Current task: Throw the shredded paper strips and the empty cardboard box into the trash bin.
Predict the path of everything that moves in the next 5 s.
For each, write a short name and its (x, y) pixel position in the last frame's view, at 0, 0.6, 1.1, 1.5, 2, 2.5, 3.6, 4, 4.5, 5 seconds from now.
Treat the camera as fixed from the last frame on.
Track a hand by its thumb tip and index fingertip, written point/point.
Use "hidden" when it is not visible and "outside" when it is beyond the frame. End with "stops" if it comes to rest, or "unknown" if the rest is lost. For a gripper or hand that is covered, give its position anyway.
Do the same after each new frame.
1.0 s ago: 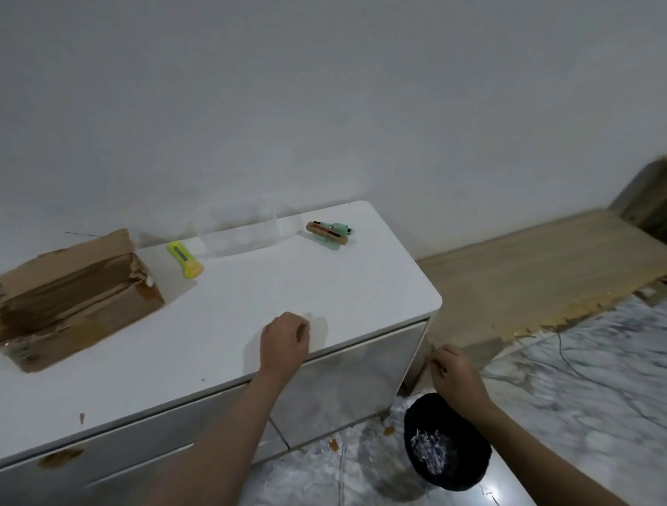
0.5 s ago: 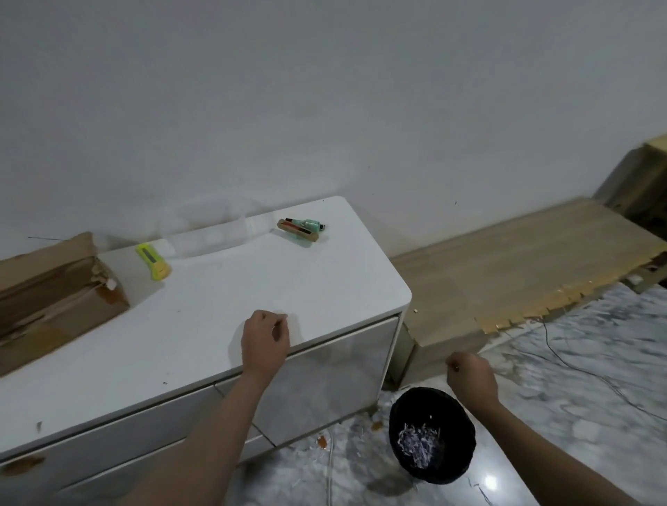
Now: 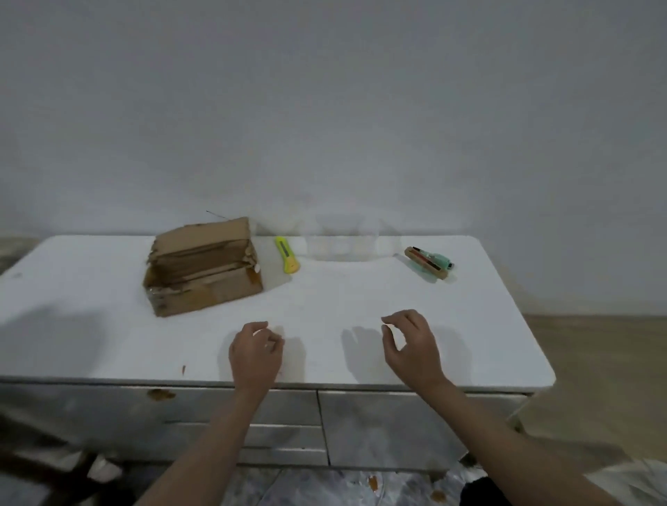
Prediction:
brown cardboard box: (203, 268) (207, 266) (217, 264) (219, 274) (254, 284) (509, 348) outside outside hidden hidden
pair of green and orange utility knives: (428, 262) (428, 262) (428, 262) (428, 262) (428, 262) (428, 262) (428, 262) (428, 262) (421, 260) (416, 247)
left hand: (279, 345)/(276, 345) (162, 263)/(137, 256) (155, 242)/(144, 240) (133, 242)/(169, 248) (196, 280)/(198, 257) (455, 325)/(467, 294) (531, 461)/(527, 443) (416, 323)/(415, 309) (324, 234)/(302, 225) (323, 235)/(305, 221)
right hand: (388, 328)/(385, 323) (241, 246)/(243, 237) (235, 231)/(253, 219) (256, 216)/(240, 227) (274, 264)/(281, 246) (588, 361)/(625, 342) (620, 489)/(629, 475) (488, 311)/(489, 296) (415, 265)/(424, 247) (406, 251)/(413, 246)

